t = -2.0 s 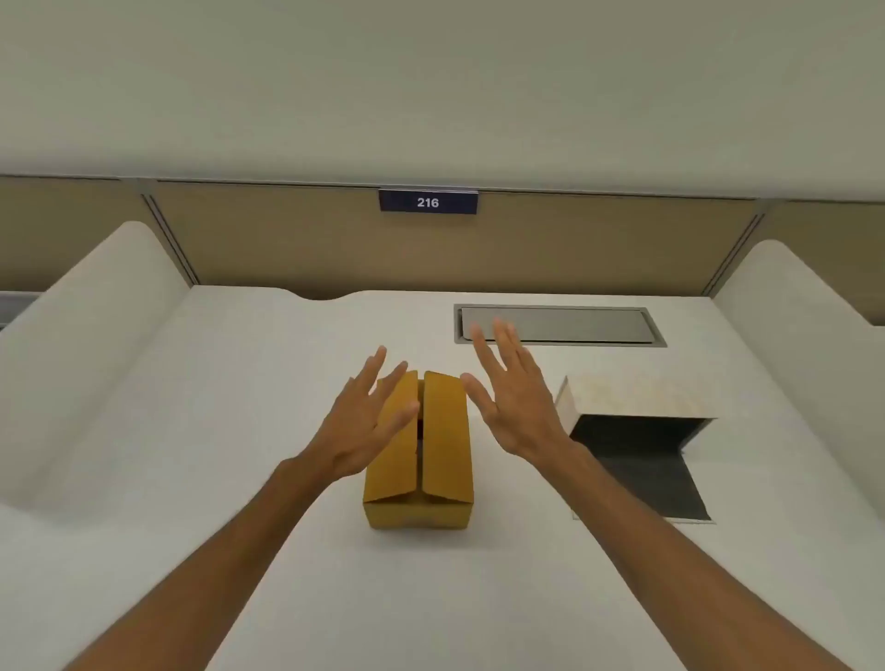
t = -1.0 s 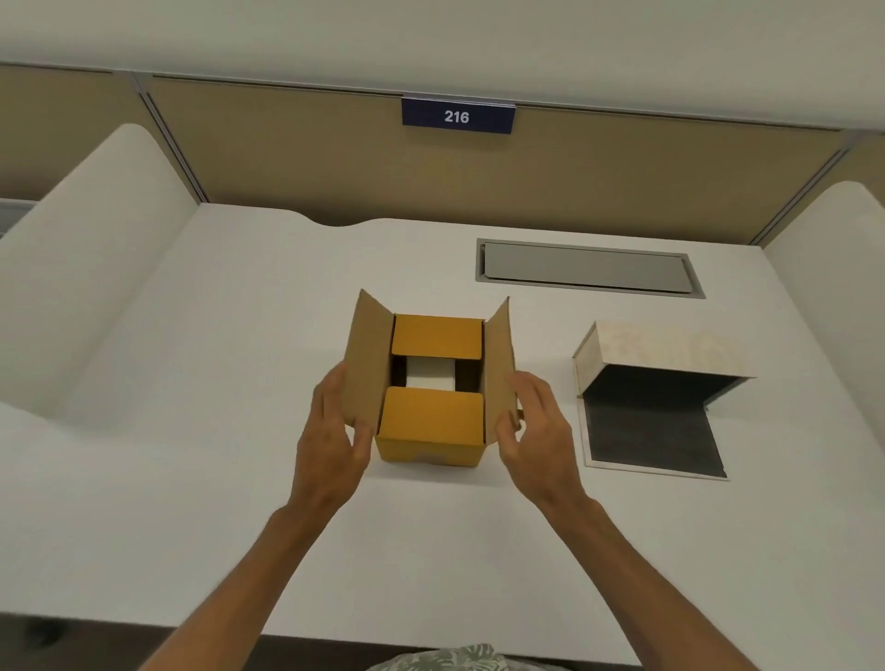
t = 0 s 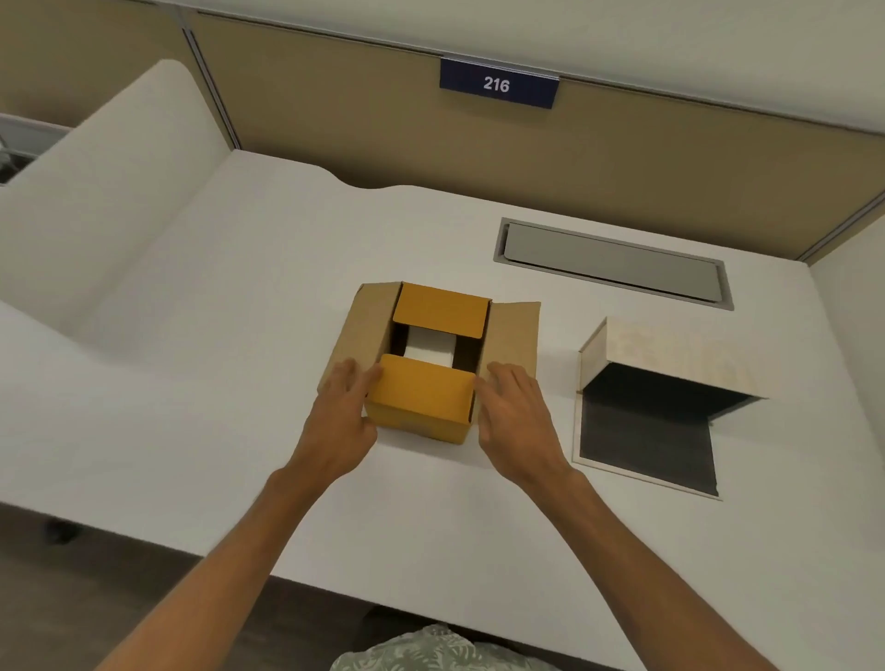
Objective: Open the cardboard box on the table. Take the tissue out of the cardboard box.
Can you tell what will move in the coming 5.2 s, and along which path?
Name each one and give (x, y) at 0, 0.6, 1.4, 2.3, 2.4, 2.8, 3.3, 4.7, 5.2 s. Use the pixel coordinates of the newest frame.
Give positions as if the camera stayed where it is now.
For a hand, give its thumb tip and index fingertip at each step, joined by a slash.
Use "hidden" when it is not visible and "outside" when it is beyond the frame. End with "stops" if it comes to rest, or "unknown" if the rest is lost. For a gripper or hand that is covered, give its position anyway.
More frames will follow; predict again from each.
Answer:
stack of white tissues: (430, 347) (430, 347) (430, 347) (430, 347) (430, 347) (419, 352) (421, 355) (407, 345) (412, 333)
left hand: (361, 418)/(375, 364) (380, 308)/(364, 284) (427, 286)/(440, 252) (437, 305)/(437, 271) (424, 311)/(423, 269) (383, 414)/(372, 319) stops
right hand: (487, 410)/(481, 391) (430, 356)/(438, 369) (406, 458)/(417, 410) (401, 448)/(422, 401) (398, 424)/(428, 381) (404, 357)/(457, 339) (396, 362)/(450, 355) (400, 339)/(446, 316) (404, 329)/(453, 298)

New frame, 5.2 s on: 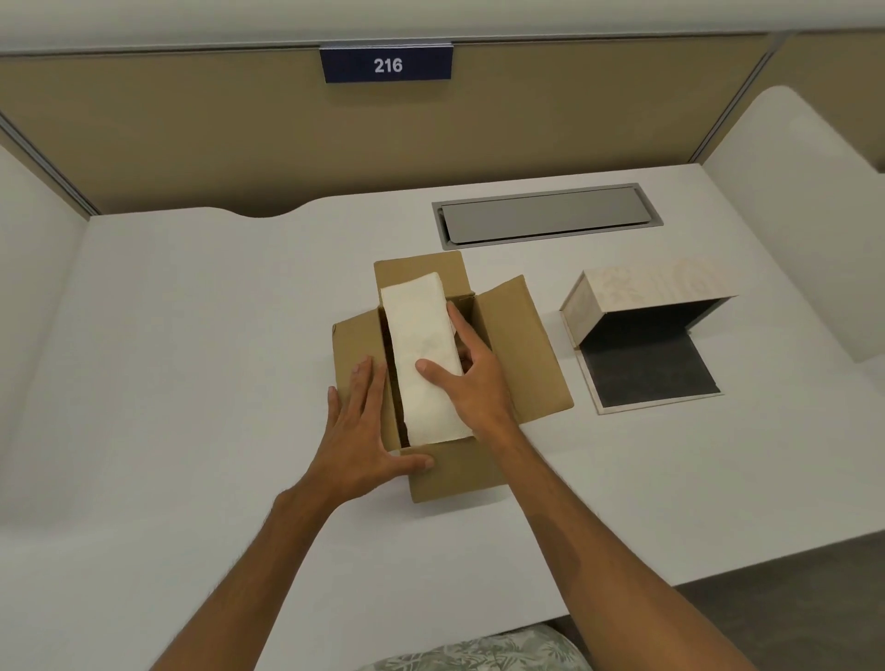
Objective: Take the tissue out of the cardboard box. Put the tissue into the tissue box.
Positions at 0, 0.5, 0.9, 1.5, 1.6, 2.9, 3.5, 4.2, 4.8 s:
stack of white tissues: (425, 360) (462, 352) (500, 356) (666, 370) (692, 373) (703, 453) (694, 447) (692, 449) (686, 448)
left hand: (439, 453)/(378, 357) (447, 376)/(421, 341) (486, 369)/(476, 339) (694, 407)/(647, 347) (715, 413)/(681, 356) (683, 487)/(668, 433) (742, 467)/(721, 412) (743, 464)/(715, 418) (737, 460)/(709, 417)
right hand: (417, 360)/(451, 308) (457, 350)/(509, 295) (500, 364)/(542, 295) (669, 408)/(666, 326) (691, 408)/(700, 313) (746, 463)/(727, 419) (750, 499)/(757, 429) (743, 480)/(759, 413) (726, 479)/(743, 414)

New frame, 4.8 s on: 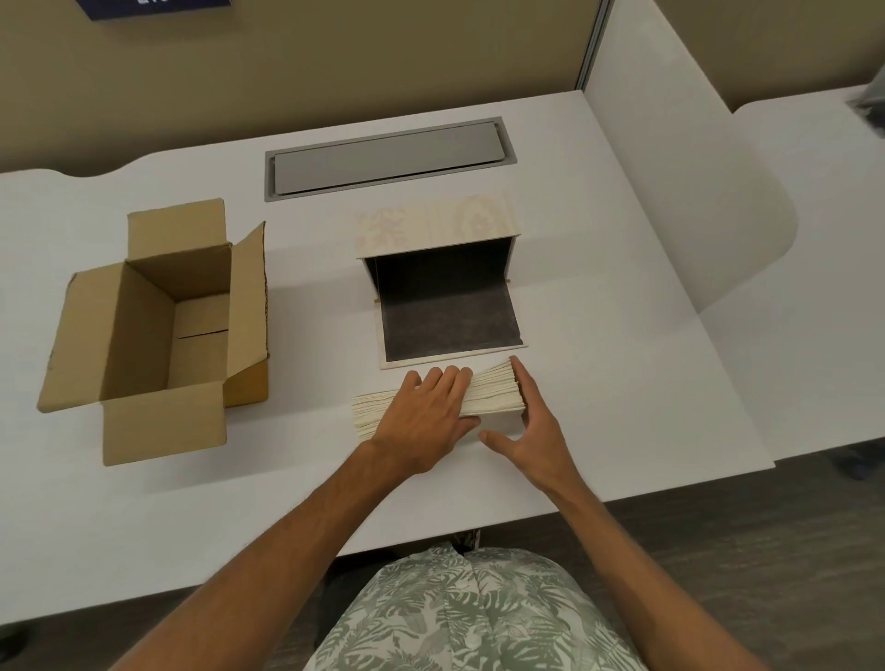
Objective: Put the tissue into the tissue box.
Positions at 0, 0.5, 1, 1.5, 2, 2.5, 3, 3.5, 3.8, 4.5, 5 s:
stack of white tissues: (440, 401) (440, 399) (454, 362) (451, 400) (461, 393) (461, 394) (460, 390) (456, 391) (452, 339) (447, 305) (446, 306)
left hand: (481, 414)/(469, 368) (481, 412)/(475, 365) (445, 359)/(443, 314) (411, 429)/(395, 383) (481, 419)/(471, 367) (497, 413)/(479, 368) (495, 407)/(480, 367) (414, 415)/(393, 379) (401, 335)/(386, 333) (403, 291)/(379, 309) (401, 295)/(366, 303)
right hand: (476, 433)/(510, 365) (474, 433)/(514, 363) (463, 410)/(474, 357) (486, 406)/(473, 363) (485, 419)/(500, 344) (496, 438)/(531, 370) (513, 409)/(531, 348) (517, 398)/(520, 360) (507, 316)/(515, 306) (497, 281)/(502, 287) (495, 281)/(499, 291)

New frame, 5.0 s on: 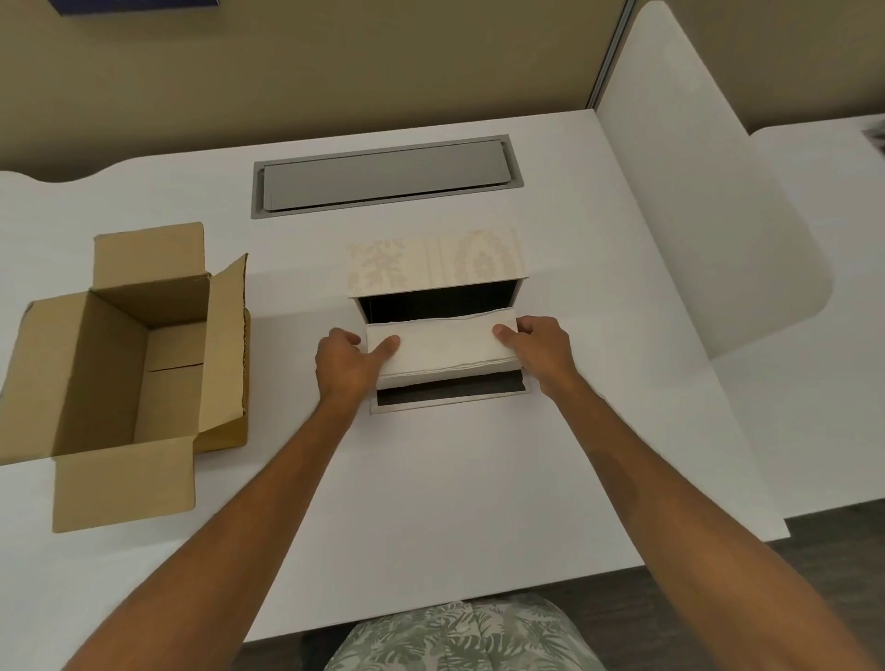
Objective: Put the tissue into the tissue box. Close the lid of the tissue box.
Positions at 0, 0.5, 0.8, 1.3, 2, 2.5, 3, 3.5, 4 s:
stack of white tissues: (444, 347) (446, 345) (445, 347) (443, 350) (443, 374) hidden hidden hidden hidden
pale wooden tissue box: (438, 295) (438, 295) (438, 293) (435, 301) (436, 328) (443, 338) (445, 350) (444, 351) (440, 360)
left hand: (396, 336)/(358, 341) (484, 398)/(463, 345) (487, 403)/(465, 345) (489, 411)/(471, 345) (475, 430)/(464, 389) (396, 377)/(392, 307) (393, 406)/(391, 343) (394, 413)/(390, 352) (418, 396)/(383, 314)
right hand: (498, 324)/(502, 332) (527, 295)/(540, 275) (459, 266)/(453, 225) (442, 287)/(451, 236) (446, 329)/(455, 275) (469, 359)/(463, 303) (483, 398)/(484, 326) (485, 403)/(489, 334) (457, 377)/(480, 311)

